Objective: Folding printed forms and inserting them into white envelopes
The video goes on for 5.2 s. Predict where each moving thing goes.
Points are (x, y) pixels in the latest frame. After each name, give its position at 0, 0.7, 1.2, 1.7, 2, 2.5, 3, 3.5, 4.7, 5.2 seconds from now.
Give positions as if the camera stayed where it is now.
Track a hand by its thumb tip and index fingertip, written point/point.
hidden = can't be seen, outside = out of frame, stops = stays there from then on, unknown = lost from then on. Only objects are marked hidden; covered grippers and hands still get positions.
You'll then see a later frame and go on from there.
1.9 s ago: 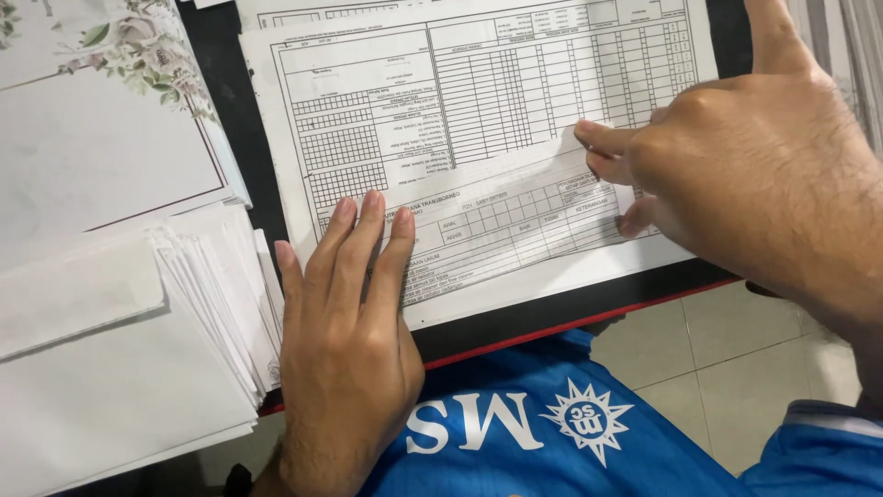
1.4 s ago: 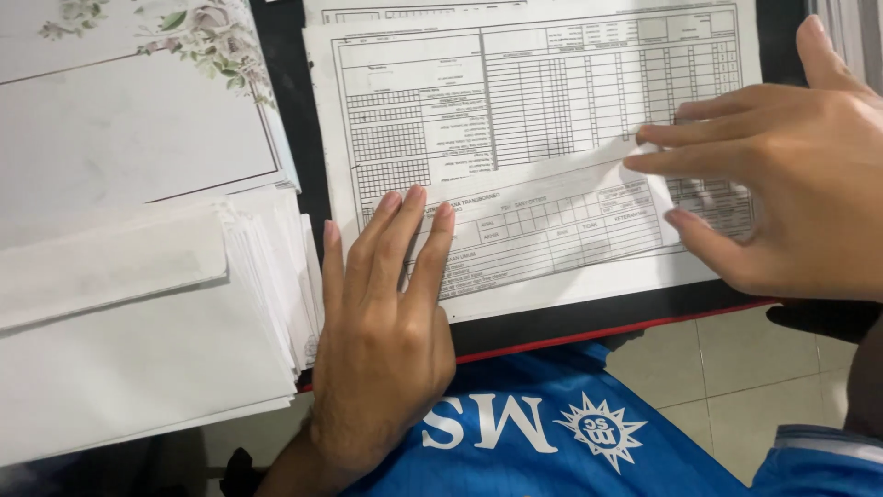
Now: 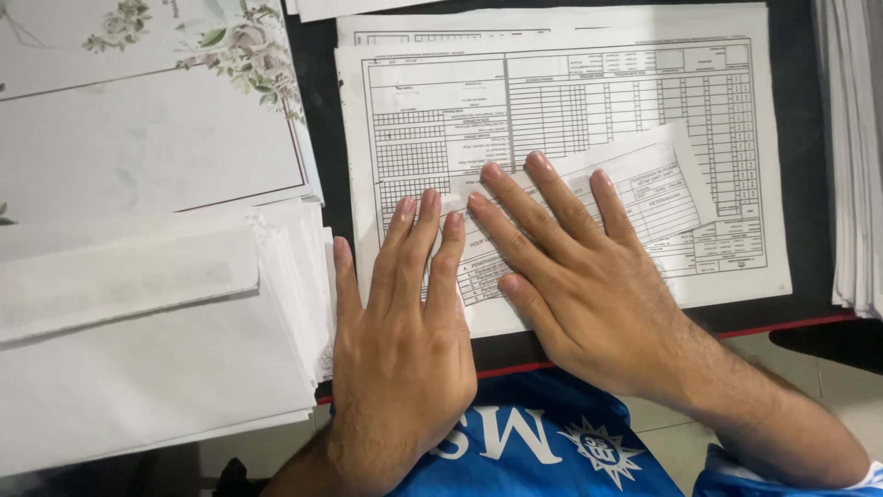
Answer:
narrow folded printed form: (586, 210) (584, 218) (571, 215) (551, 219) (546, 231) (598, 220) (589, 224) (608, 212) (728, 182) (728, 182)
left hand: (452, 297)/(459, 217) (454, 293)/(463, 214) (458, 286)/(443, 195) (445, 293)/(425, 205) (447, 297)/(424, 204) (445, 299)/(426, 205) (451, 295)/(427, 201) (455, 297)/(435, 205) outside outside
right hand: (506, 278)/(473, 198) (648, 223)/(636, 134) (645, 225)/(633, 137) (646, 224)/(634, 138) (594, 226)/(599, 123) (496, 303)/(452, 222) (656, 222)/(645, 134) (702, 210)/(692, 128) (679, 222)/(691, 131) (726, 215)/(754, 138)

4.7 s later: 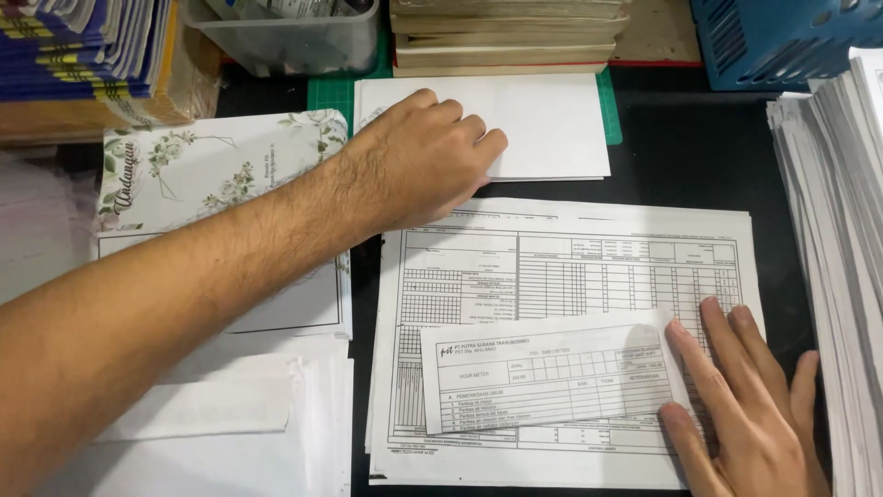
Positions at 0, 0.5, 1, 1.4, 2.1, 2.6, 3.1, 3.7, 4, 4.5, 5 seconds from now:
narrow folded printed form: (549, 371) (549, 371) (549, 371) (549, 371) (549, 371) (549, 371) (549, 371) (644, 344) (674, 338) (757, 338) (622, 376)
white envelope with peel strip: (490, 127) (611, 194) (614, 428) (597, 451) (560, 457) (535, 444) (496, 453) (485, 436) (484, 435) (487, 423) (500, 469)
left hand: (473, 164)/(464, 154) (539, 118)/(567, 131) (565, 410)/(629, 339) (597, 396)/(603, 346) (555, 485)/(610, 421) (551, 469)/(612, 465) (503, 490)/(559, 485) (497, 459)/(541, 464) (491, 451)/(536, 456) (496, 456)/(561, 448) (584, 496)/outside
right hand: (665, 405)/(676, 323) (706, 411)/(731, 344) (715, 466)/(776, 368) (722, 446)/(711, 423) (697, 482)/(717, 456) (736, 445)/(750, 398) (599, 414)/(592, 312) (732, 377)/(712, 298) (692, 428)/(723, 283) (814, 407)/(770, 374) (665, 438)/(650, 413)

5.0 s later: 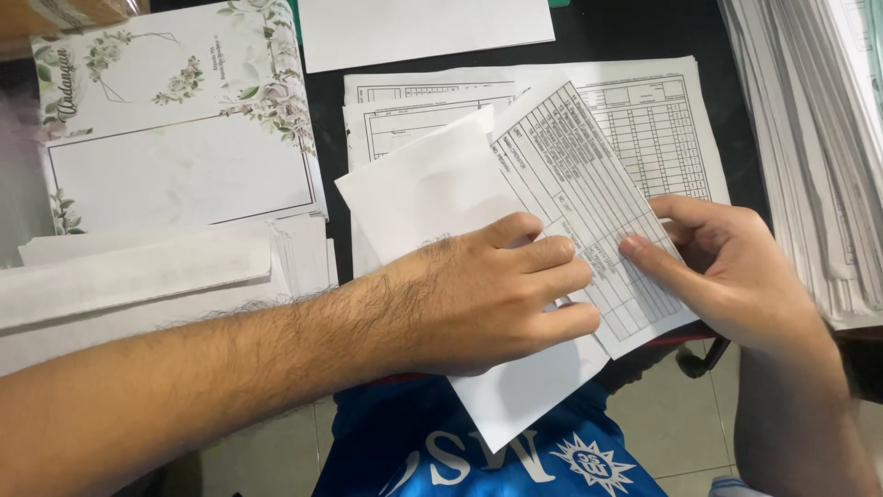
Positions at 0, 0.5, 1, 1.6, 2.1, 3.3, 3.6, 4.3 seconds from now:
narrow folded printed form: (586, 214) (577, 184) (549, 159) hidden hidden hidden hidden hidden
white envelope with peel strip: (476, 273) (473, 248) (486, 221) (480, 194) (520, 150) hidden hidden (90, 327)
left hand: (558, 307)/(558, 315) (574, 299)/(574, 293) (595, 280)/(588, 292) (586, 244)/(607, 261) (568, 237)/(609, 179) (16, 436)/outside (64, 416)/(31, 421) (21, 444)/outside
right hand: (628, 254)/(614, 244) (601, 241)/(602, 237) (590, 276)/(578, 298) (633, 241)/(625, 189) (645, 210)/(682, 144) unknown

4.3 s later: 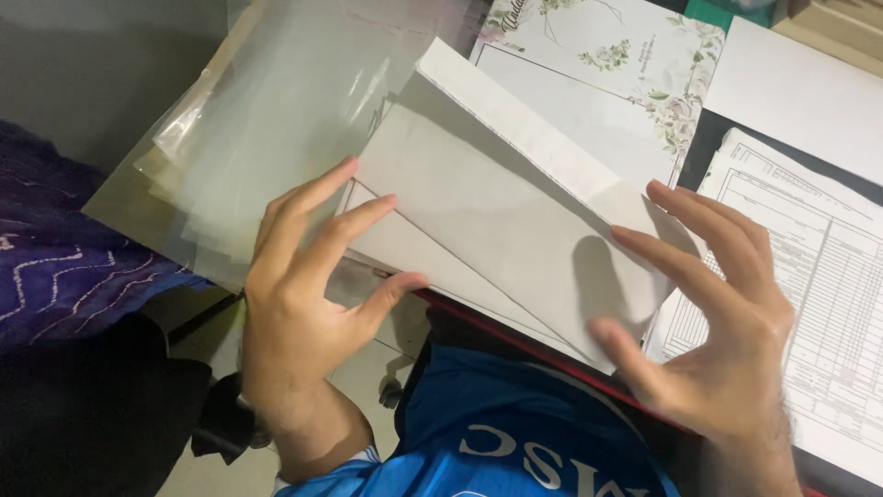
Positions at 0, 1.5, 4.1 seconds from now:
white envelope with peel strip: (510, 214) (526, 229) (483, 235)
large printed form with grids: (814, 297) (814, 297) outside
left hand: (433, 276)/(391, 207) (555, 288)/(539, 204) (878, 475)/outside
right hand: (594, 308)/(620, 242) (530, 321)/(549, 250) unknown

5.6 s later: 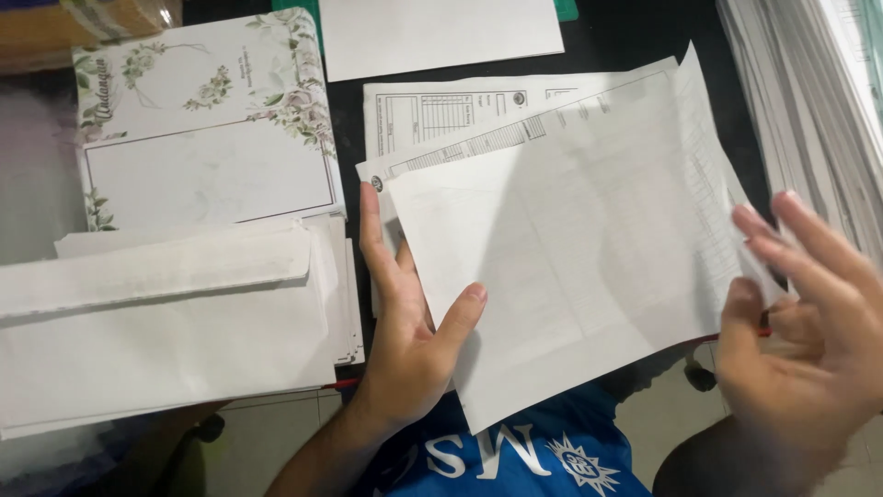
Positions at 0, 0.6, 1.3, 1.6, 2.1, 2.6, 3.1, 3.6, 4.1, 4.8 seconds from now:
large printed form with grids: (573, 242) (529, 284) (576, 347) (582, 363) (582, 367) (583, 366) (632, 307) (640, 294) (637, 294) (612, 286)
left hand: (477, 285)/(368, 184) (469, 297)/(406, 175) (515, 325)/(546, 246) (538, 336)/(574, 262) (545, 331)/(583, 261) (550, 330)/(583, 260) (521, 317)/(523, 248) (527, 290)/(531, 236) (518, 280)/(527, 233) (492, 262)/(492, 218)
right hand: (735, 290)/(744, 244) (624, 429)/(631, 355) (639, 308)/(648, 221) (601, 306)/(593, 257) (572, 289)/(567, 273) (569, 286)/(566, 272) (724, 181)/(724, 175) (762, 164)/(761, 169) (757, 169)/(757, 174) (728, 170)/(720, 171)

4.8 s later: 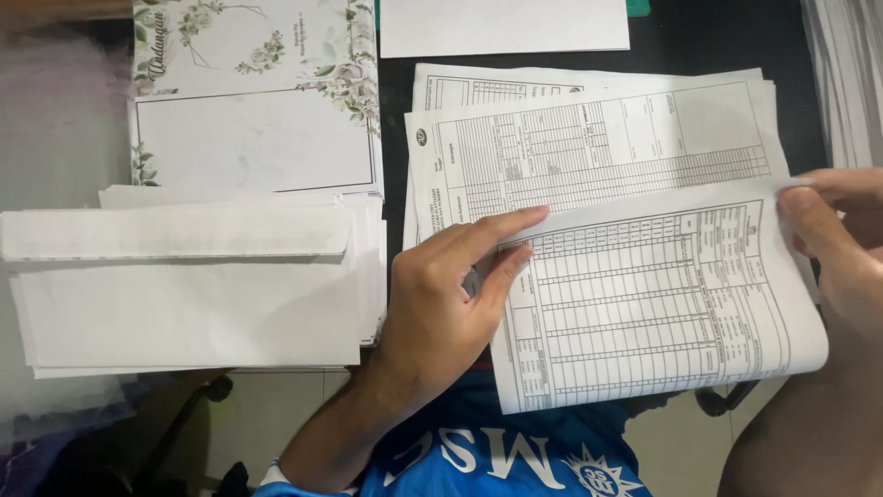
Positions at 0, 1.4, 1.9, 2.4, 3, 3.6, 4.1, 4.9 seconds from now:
large printed form with grids: (651, 297) (600, 276) (579, 274) (576, 269) (582, 267) (585, 265) (573, 265) (570, 266)
left hand: (532, 256)/(539, 211) (517, 254)/(520, 209) (552, 307)/(532, 221) (548, 315)/(535, 224) (572, 365)/(546, 254) (526, 332)/(528, 324) (483, 368)/(486, 364) (477, 369)/(473, 365)
right hand: (791, 188)/(781, 189) (690, 227)/(657, 211) (598, 274)/(582, 199) (548, 277)/(589, 198) (551, 280)/(589, 189) (543, 298)/(591, 187) (536, 316)/(583, 196) (536, 318)/(583, 199)

